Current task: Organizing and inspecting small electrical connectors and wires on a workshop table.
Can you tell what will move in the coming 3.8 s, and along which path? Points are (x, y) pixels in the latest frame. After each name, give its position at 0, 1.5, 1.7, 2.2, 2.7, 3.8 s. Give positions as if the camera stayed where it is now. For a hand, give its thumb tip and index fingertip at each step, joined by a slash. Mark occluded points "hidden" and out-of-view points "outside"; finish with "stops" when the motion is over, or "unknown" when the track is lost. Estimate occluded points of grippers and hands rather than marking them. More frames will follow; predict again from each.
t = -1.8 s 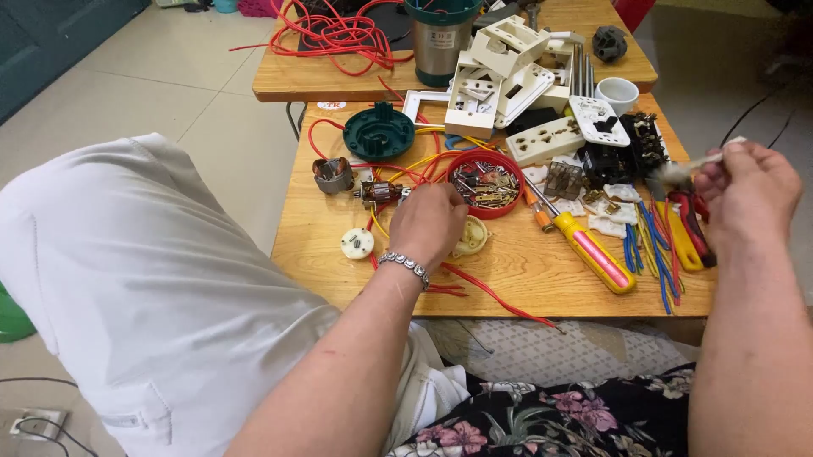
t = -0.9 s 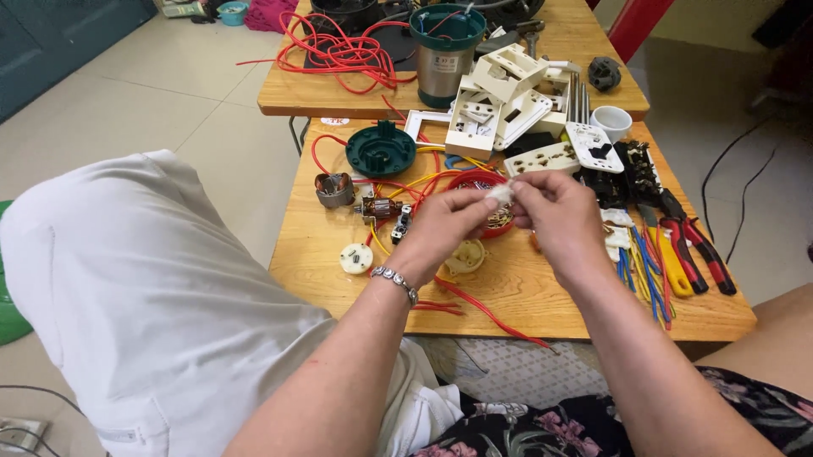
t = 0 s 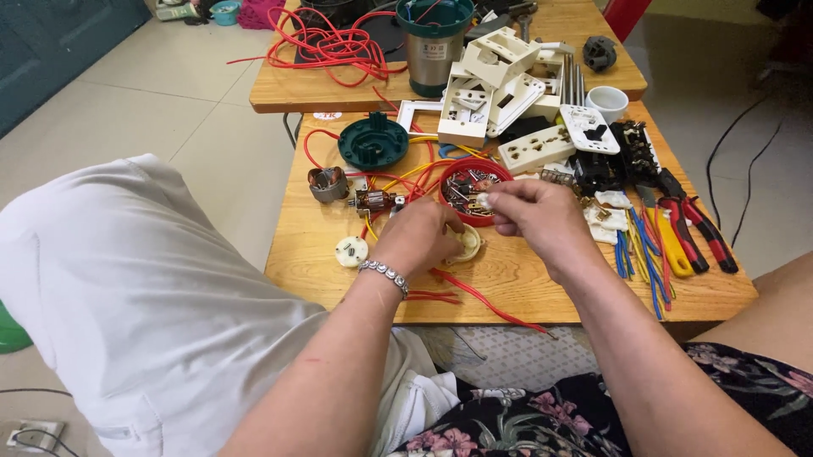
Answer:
small cream plastic gear: (452, 234) (483, 200) (479, 197) (475, 194) (484, 196) (480, 209)
left hand: (452, 248)/(459, 234) (479, 203)/(477, 192) (479, 194)/(474, 187) (472, 189)/(468, 185) (483, 207)/(479, 187) (479, 219)/(481, 193)
right hand: (492, 199)/(492, 189) (486, 207)/(489, 207) (487, 205)/(489, 189) (485, 208)/(479, 189) (491, 213)/(490, 213) (483, 214)/(487, 215)

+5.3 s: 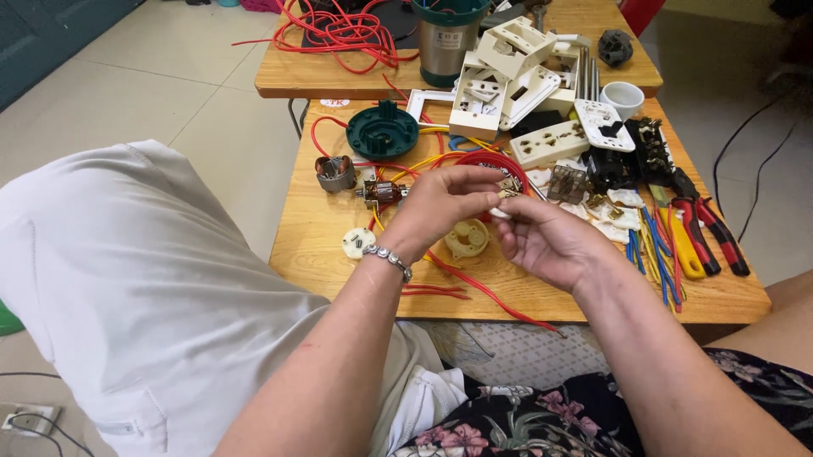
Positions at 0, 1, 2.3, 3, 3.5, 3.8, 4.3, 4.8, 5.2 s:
small white cleaning wipe: (500, 211) (504, 190) (500, 194) (502, 209) (494, 197) (500, 198) (495, 196) (500, 204) (493, 194)
left hand: (499, 202)/(500, 172) (494, 191)/(488, 183) (494, 191)/(484, 181) (501, 204)/(499, 181) (499, 198)/(488, 177) (492, 193)/(485, 182) (498, 203)/(491, 182) (494, 210)/(492, 190) (493, 196)/(488, 185)
right hand: (502, 204)/(500, 207) (496, 198)/(502, 184) (498, 206)/(494, 192) (502, 205)/(498, 209) (497, 199)/(497, 191) (492, 210)/(489, 193) (493, 207)/(492, 209) (488, 211)/(491, 212) (491, 201)/(496, 194)

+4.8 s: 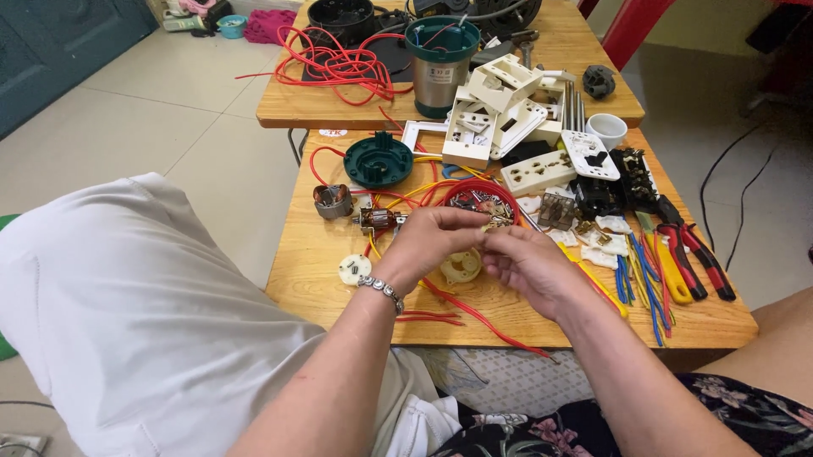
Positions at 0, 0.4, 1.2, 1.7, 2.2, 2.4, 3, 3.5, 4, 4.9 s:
left hand: (484, 239)/(482, 219) (483, 225)/(478, 213) (481, 222)/(477, 212) (484, 228)/(480, 208) (481, 224)/(477, 205) (483, 222)/(481, 206) (481, 224)/(478, 211) (482, 223)/(480, 208) (485, 226)/(479, 203) (486, 223)/(484, 202)
right hand: (478, 239)/(482, 240) (481, 230)/(486, 222) (482, 235)/(484, 225) (489, 229)/(487, 237) (481, 230)/(482, 237) (484, 227)/(484, 235) (477, 232)/(482, 228) (480, 227)/(487, 219) (488, 223)/(488, 228) (493, 218)/(488, 230)

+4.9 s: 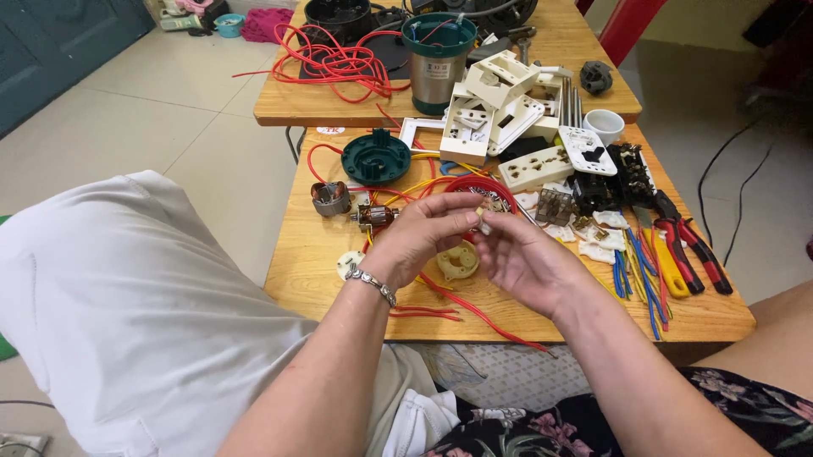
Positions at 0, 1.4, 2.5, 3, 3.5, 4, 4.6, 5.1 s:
left hand: (481, 217)/(480, 197) (483, 218)/(475, 200) (480, 217)/(473, 208) (479, 214)/(473, 206) (482, 220)/(476, 209) (479, 216)/(471, 211) (484, 225)/(476, 212) (476, 210)/(470, 208)
right hand: (489, 213)/(484, 224) (481, 222)/(483, 216) (480, 217)/(486, 213) (480, 221)/(480, 220) (484, 213)/(491, 216) (479, 223)/(480, 220) (481, 223)/(487, 219) (475, 227)/(477, 217)

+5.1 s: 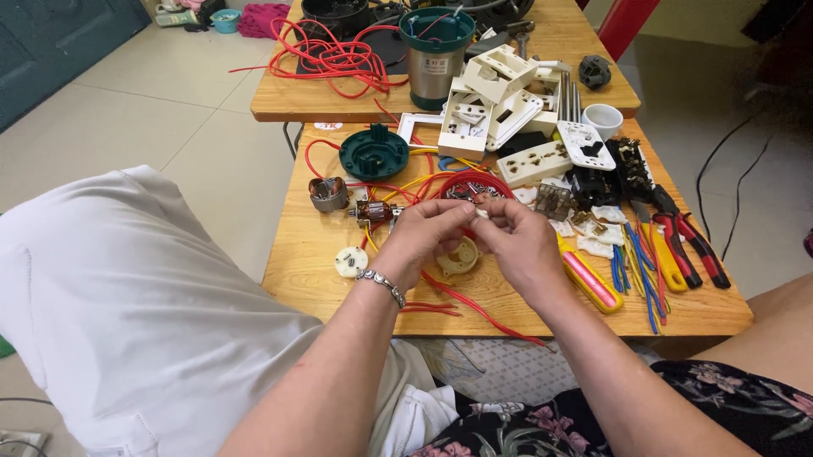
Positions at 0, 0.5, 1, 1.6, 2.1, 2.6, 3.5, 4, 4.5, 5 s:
small cream plastic gear: (476, 211) (481, 208) (460, 200) (469, 210) (474, 209) (474, 208) (478, 212) (478, 209) stops
left hand: (475, 208)/(469, 206) (480, 215)/(477, 203) (451, 195)/(459, 190) (472, 201)/(472, 201) (470, 198)/(475, 203) (472, 204)/(472, 195) (486, 215)/(473, 197) (483, 216)/(473, 200) (475, 207)/(468, 191) (482, 211)/(468, 189)
right hand: (474, 225)/(476, 215) (485, 218)/(481, 221) (490, 209)/(488, 213) (473, 219)/(476, 222) (478, 214)/(481, 207) (479, 214)/(483, 210) (482, 215)/(481, 206) (480, 216)/(482, 205) (480, 219)/(478, 210) (483, 211)/(479, 213)

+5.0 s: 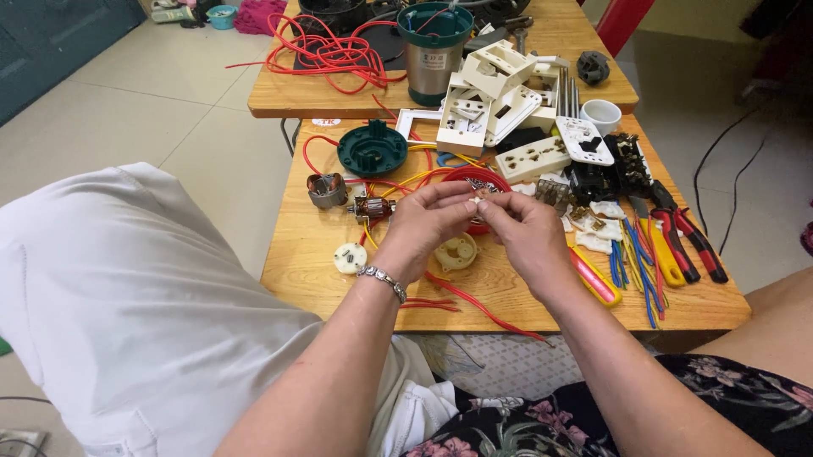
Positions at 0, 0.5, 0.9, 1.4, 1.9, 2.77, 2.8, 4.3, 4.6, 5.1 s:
small white cleaning wipe: (478, 203) (481, 225) (482, 227) (477, 228) (482, 215) (480, 223) (480, 223) (485, 218) (487, 216) (474, 213)
right hand: (482, 206)/(478, 208) (477, 218)/(479, 222) (475, 215)/(480, 213) (476, 222)/(476, 217) (482, 210)/(483, 206) (476, 213)/(477, 213) (477, 212)/(477, 212) (480, 205)/(481, 206) (485, 205)/(487, 205) (470, 218)/(474, 205)

